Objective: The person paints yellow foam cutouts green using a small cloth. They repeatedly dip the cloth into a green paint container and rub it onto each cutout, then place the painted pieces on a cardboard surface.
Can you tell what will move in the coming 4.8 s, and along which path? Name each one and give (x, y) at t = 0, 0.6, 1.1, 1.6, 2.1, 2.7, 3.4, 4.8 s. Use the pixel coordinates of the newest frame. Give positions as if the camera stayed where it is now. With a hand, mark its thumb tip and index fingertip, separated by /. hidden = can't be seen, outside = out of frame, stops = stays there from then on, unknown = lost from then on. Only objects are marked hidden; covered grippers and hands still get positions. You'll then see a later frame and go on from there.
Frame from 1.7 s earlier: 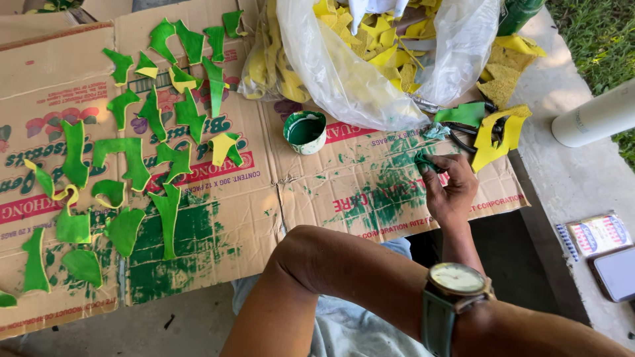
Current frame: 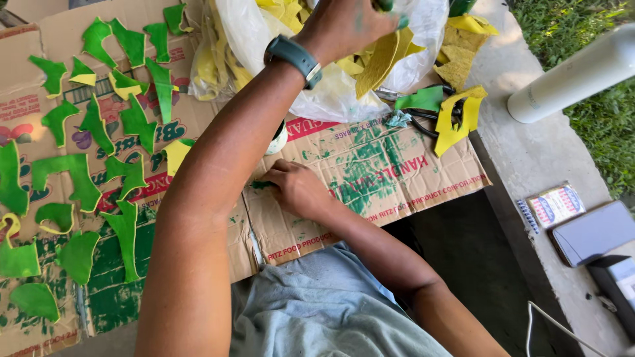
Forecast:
long hook-shaped foam cutout: (377, 60) (384, 170) (384, 165) (385, 165) (396, 179) (395, 191) (394, 175) (387, 165)
yellow notched foam cutout with hole: (457, 119) (457, 119) (473, 116) (486, 114) stops
left hand: (396, 19)/(381, 8) (359, 162)/(357, 140) (354, 161)/(342, 130) (358, 161)/(359, 143) (379, 217)/(405, 203) (355, 229)/(369, 223) (363, 224)/(360, 209) (356, 170)/(375, 157)
right hand: (272, 189)/(259, 178) (347, 241)/(341, 221) (420, 185)/(445, 156) (437, 186)/(441, 166) (449, 179)/(450, 162) (374, 231)/(368, 200) (373, 218)/(371, 178) (364, 232)/(364, 194)

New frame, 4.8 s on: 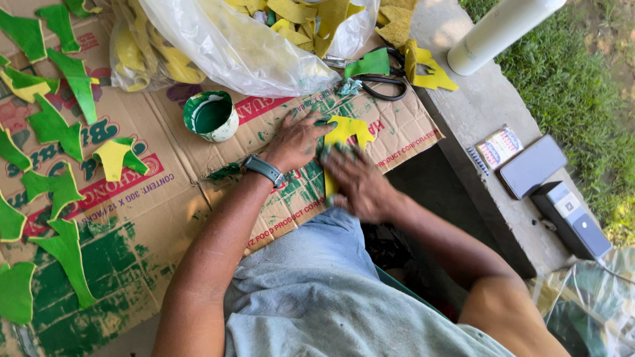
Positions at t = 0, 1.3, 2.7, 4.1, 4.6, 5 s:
small paint-soaked green cloth: (224, 173) (224, 173) (224, 173) (224, 173) (224, 173) (210, 133)
long hook-shaped foam cutout: (342, 134) (336, 136) (333, 149) (341, 139) (320, 124) (320, 124)
left hand: (313, 144)/(330, 129) (324, 194)/(312, 127) (323, 194)/(320, 130) (320, 188)/(302, 127) (329, 189)/(321, 159) (323, 178)/(317, 145)
right hand: (331, 203)/(325, 166) (338, 215)/(331, 180) (324, 169)/(326, 128) (351, 137)/(359, 107) (260, 174)/(237, 154) (220, 135)/(207, 132)

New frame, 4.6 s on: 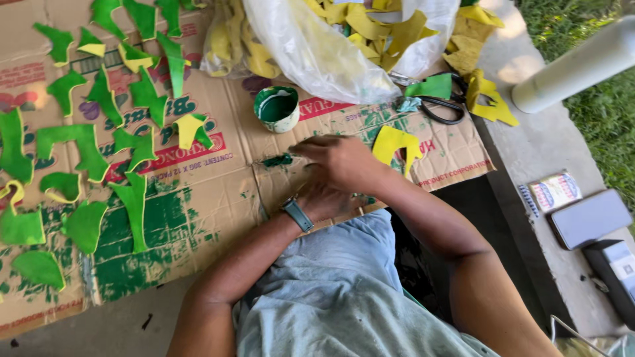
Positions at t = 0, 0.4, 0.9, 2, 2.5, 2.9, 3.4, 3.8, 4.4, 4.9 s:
small paint-soaked green cloth: (278, 161) (275, 126) (272, 98) (273, 101) (383, 150) (392, 127) (382, 142) (374, 153) (376, 128) (350, 107)
long hook-shaped foam cutout: (389, 144) (389, 144) (389, 144) (389, 144) (381, 139) (383, 138) (387, 143) (387, 145) (371, 151) (371, 151)
left hand: (368, 201)/(366, 172) (366, 190)/(366, 157) (359, 194)/(363, 163) (357, 190)/(363, 163) (354, 190)/(361, 170) (353, 194)/(359, 178) (349, 195)/(352, 183) (350, 192)/(349, 159) (353, 189)/(353, 163) (354, 189)/(353, 164)
right hand: (311, 173)/(294, 150) (282, 131)/(271, 125) (280, 97)/(274, 98) (282, 96)/(286, 99) (393, 140)/(388, 135) (391, 135)/(389, 127) (380, 155)/(372, 146) (380, 150)/(377, 143) (386, 136)/(378, 119) (352, 108)/(348, 99)

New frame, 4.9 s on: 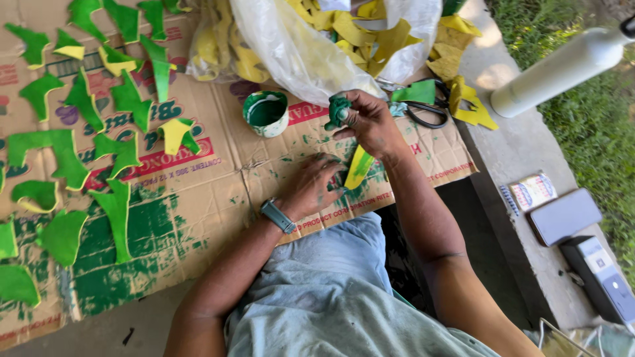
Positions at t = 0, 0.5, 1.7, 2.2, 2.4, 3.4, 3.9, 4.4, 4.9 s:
small paint-soaked green cloth: (338, 111) (260, 108) (376, 125) (374, 145) (372, 149) (396, 139) (397, 152) (399, 131) (429, 142)
long hook-shaped foam cutout: (361, 162) (361, 162) (383, 147) (384, 156) (383, 156) (394, 148) (401, 150) stops
left hand: (342, 192)/(342, 167) (343, 192)/(343, 164) (339, 197)/(350, 175) (338, 189)/(341, 149) (346, 153)/(359, 140) (362, 165)/(370, 144) (359, 165)/(372, 145) (359, 166)/(368, 150) (359, 168)/(367, 150)
right hand: (340, 113)/(336, 103) (263, 104)/(266, 105) (372, 138)/(369, 129) (370, 159)/(366, 150) (371, 158)/(368, 148) (395, 146)/(393, 139) (403, 165)/(397, 152) (388, 135)/(392, 129) (425, 148)/(425, 138)

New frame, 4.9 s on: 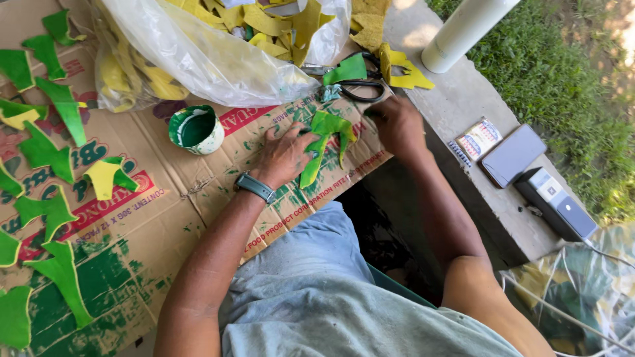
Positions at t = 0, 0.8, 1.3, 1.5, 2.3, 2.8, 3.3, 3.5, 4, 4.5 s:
small paint-soaked green cloth: (371, 114) (192, 121) (313, 93) (333, 120) (346, 175) (344, 119) (314, 123) (338, 93) (304, 163) (309, 180)
long hook-shaped foam cutout: (323, 133) (331, 120) (324, 130) (322, 135) (323, 134) (323, 134) (317, 150) (322, 133) (320, 130) (318, 136)
left hand: (311, 156)/(315, 137) (311, 146)/(312, 136) (317, 155)/(319, 135) (314, 159)/(316, 139) (310, 159)/(314, 138) (312, 157)/(315, 138) (310, 163)/(314, 140) (308, 169)/(312, 136) (294, 190)/(292, 170) (288, 189)/(283, 153)
right hand: (370, 120)/(367, 110) (198, 119)/(194, 115) (318, 98)/(311, 91) (340, 124)/(334, 119) (350, 175)/(340, 166) (343, 128)/(336, 122) (320, 119)/(317, 111) (338, 101)/(334, 92) (310, 166)/(301, 155) (317, 190)/(308, 178)

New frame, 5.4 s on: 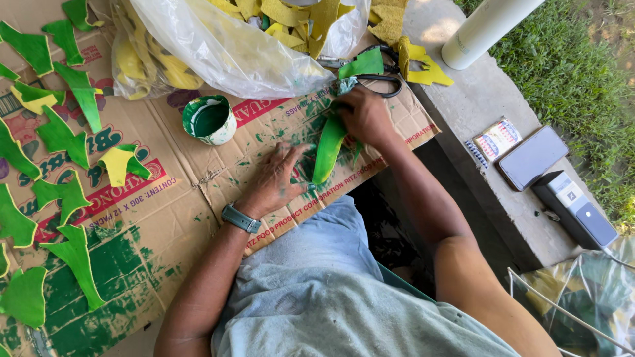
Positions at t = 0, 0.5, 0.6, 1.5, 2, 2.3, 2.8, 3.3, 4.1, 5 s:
small paint-soaked green cloth: (338, 107) (316, 166) (316, 184) (323, 166) (317, 162) (333, 171) (321, 138) (313, 167) (333, 132) (364, 127)
long hook-shaped foam cutout: (331, 136) (337, 128) (334, 129) (336, 130) (337, 129) (333, 133) (323, 149) (335, 126) (327, 133) (332, 133)
left hand: (306, 187)/(307, 144) (303, 170)/(306, 142) (304, 175)/(312, 148) (307, 180)/(314, 149) (301, 174)/(314, 148) (304, 188)/(307, 140) (302, 184)/(300, 131) (301, 184)/(299, 133) (303, 182)/(299, 131) (302, 187)/(309, 143)
right hand: (340, 110)/(337, 101) (325, 170)/(319, 160) (324, 187)/(318, 176) (335, 169)/(332, 159) (325, 175)/(320, 161) (337, 182)/(327, 172) (325, 145)/(318, 135) (326, 172)/(317, 160) (343, 132)/(338, 123) (366, 129)/(361, 121)

